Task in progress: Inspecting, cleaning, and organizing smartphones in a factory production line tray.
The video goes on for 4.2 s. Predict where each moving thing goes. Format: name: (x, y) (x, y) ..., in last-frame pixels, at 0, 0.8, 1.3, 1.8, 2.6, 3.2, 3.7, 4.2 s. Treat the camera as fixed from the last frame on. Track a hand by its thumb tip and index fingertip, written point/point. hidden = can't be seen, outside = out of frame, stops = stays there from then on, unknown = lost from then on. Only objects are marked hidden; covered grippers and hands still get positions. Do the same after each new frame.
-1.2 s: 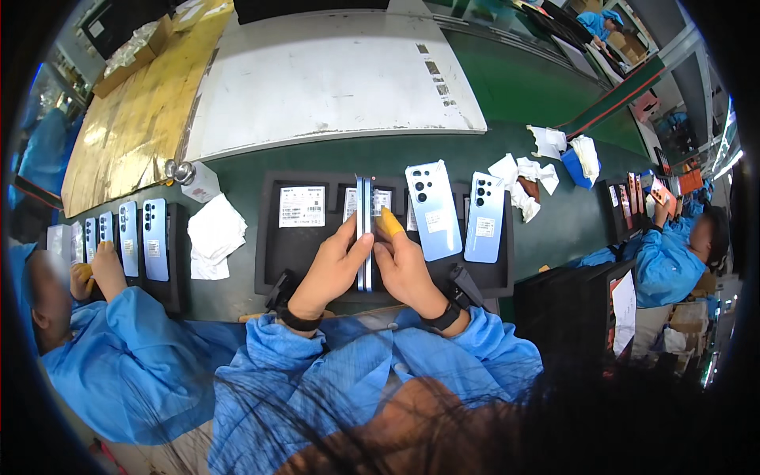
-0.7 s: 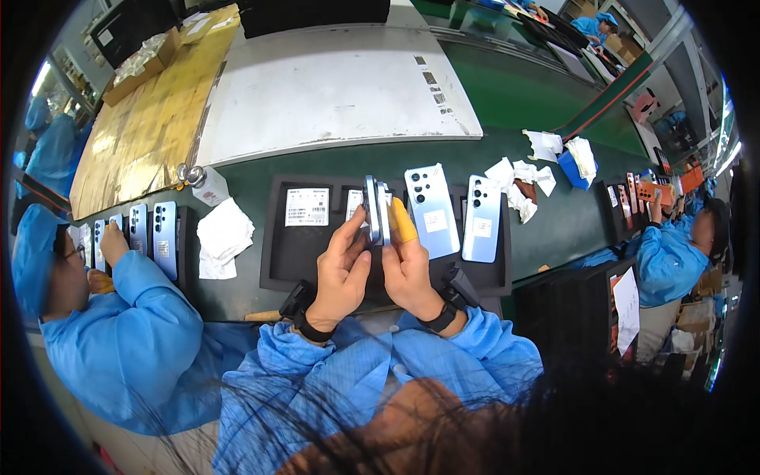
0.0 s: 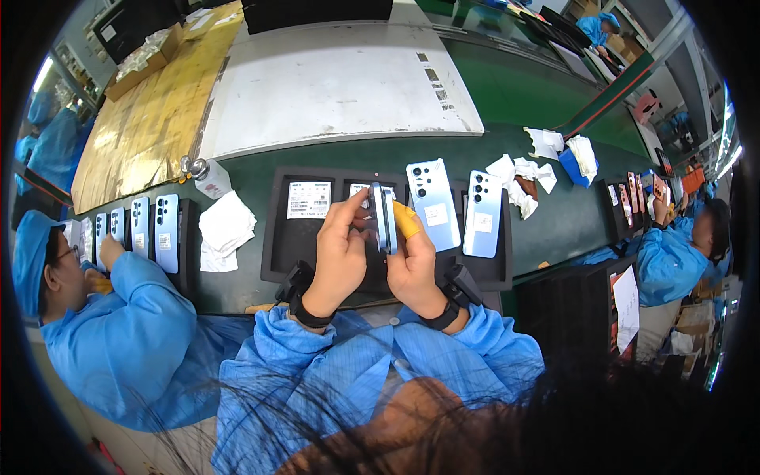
pair of light blue smartphones: (384, 217) (371, 226) (383, 228) (381, 229) (379, 221) (382, 241) stops
left hand: (355, 234)/(361, 191) (358, 259)/(361, 228) (363, 254)/(365, 227) (366, 252)/(361, 204) (360, 257)/(361, 212) (361, 268)/(363, 225) (367, 273)/(364, 227) (375, 276)/(356, 210)
right hand: (397, 238)/(393, 203) (394, 254)/(383, 224) (393, 249)/(388, 220) (393, 246)/(387, 217) (396, 243)/(391, 219) unknown

